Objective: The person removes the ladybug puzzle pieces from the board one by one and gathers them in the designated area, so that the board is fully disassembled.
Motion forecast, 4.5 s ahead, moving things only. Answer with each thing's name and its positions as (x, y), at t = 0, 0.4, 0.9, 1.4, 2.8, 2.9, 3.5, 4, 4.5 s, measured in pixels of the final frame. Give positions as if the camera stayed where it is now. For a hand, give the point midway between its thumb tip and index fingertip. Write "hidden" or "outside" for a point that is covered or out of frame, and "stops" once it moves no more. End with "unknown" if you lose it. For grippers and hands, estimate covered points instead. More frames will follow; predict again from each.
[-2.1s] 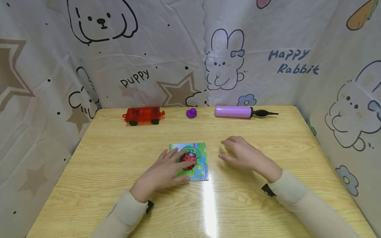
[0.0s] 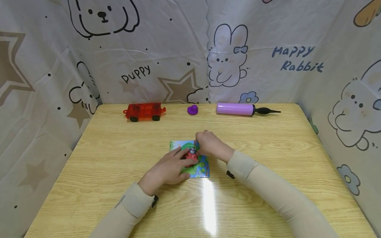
square ladybug puzzle board: (189, 159) (189, 159) (189, 159) (192, 161) (197, 163) stops
blue and green corner puzzle piece: (202, 171) (202, 171) (202, 171) (208, 168) hidden hidden (209, 149) (206, 147) (206, 148)
blue, green and red edge puzzle piece: (202, 160) (202, 160) (202, 160) hidden (198, 149) stops
red black-spotted puzzle piece: (191, 157) (191, 157) (191, 157) (194, 161) (199, 161) stops
right hand: (197, 149) (197, 149) (196, 149) (195, 149) (204, 157) (203, 156) (205, 153) (204, 151) (204, 150)

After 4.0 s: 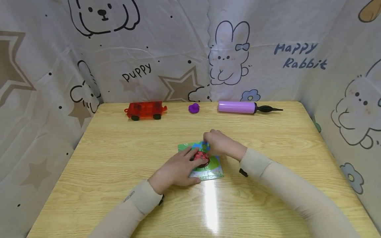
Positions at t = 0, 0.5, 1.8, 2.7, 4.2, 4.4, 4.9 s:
blue and green corner puzzle piece: (207, 146) (207, 147) (266, 139) (269, 141) stops
right hand: (205, 150) (205, 149) (263, 135) (266, 139) (198, 151) (199, 153) (197, 150)

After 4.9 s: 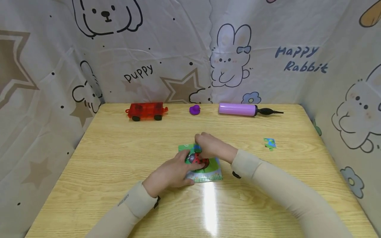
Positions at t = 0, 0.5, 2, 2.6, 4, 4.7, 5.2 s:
blue, green and red edge puzzle piece: (198, 149) (198, 149) (248, 143) (249, 141) stops
right hand: (197, 151) (198, 151) (247, 141) (249, 138) (211, 146) (191, 153) (192, 153)

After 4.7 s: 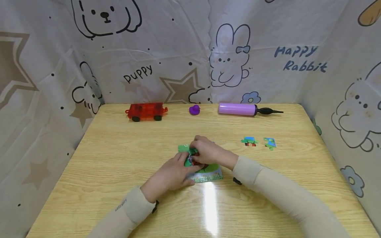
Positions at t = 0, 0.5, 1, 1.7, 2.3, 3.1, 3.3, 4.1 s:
green corner puzzle piece with ladybug head: (185, 150) (185, 151) (186, 151) (185, 151) (202, 143) (233, 141) stops
right hand: (191, 153) (192, 153) (191, 150) (188, 150) (200, 140) (230, 139) (230, 139) (219, 142)

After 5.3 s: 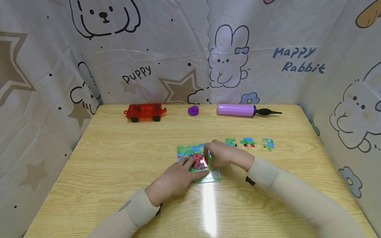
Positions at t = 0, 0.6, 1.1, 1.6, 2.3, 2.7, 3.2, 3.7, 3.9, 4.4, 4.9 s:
red and light green edge puzzle piece: (208, 160) (208, 160) (208, 162) (228, 156) (269, 159) stops
left hand: (200, 176) (201, 176) (201, 175) (201, 175) (200, 174) (200, 174) (200, 175) (199, 174) (199, 174) (196, 175) (187, 179)
right hand: (207, 162) (207, 161) (209, 162) (226, 155) (266, 156) (266, 156) (265, 157) (239, 153) (222, 154) (199, 161) (200, 165)

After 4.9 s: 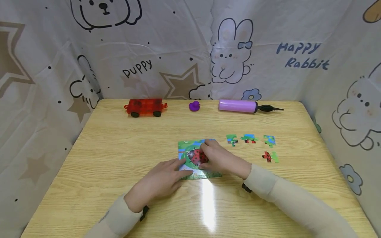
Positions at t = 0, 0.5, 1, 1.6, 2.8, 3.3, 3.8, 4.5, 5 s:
red black-spotted puzzle piece: (199, 157) (199, 157) (200, 157) (207, 157) (253, 155) stops
left hand: (188, 176) (187, 175) (188, 175) (188, 175) (189, 175) (189, 175) (188, 175) (185, 163) (183, 157)
right hand: (201, 161) (200, 160) (200, 159) (204, 158) (248, 151) (247, 151) (246, 151) (211, 154) (191, 160)

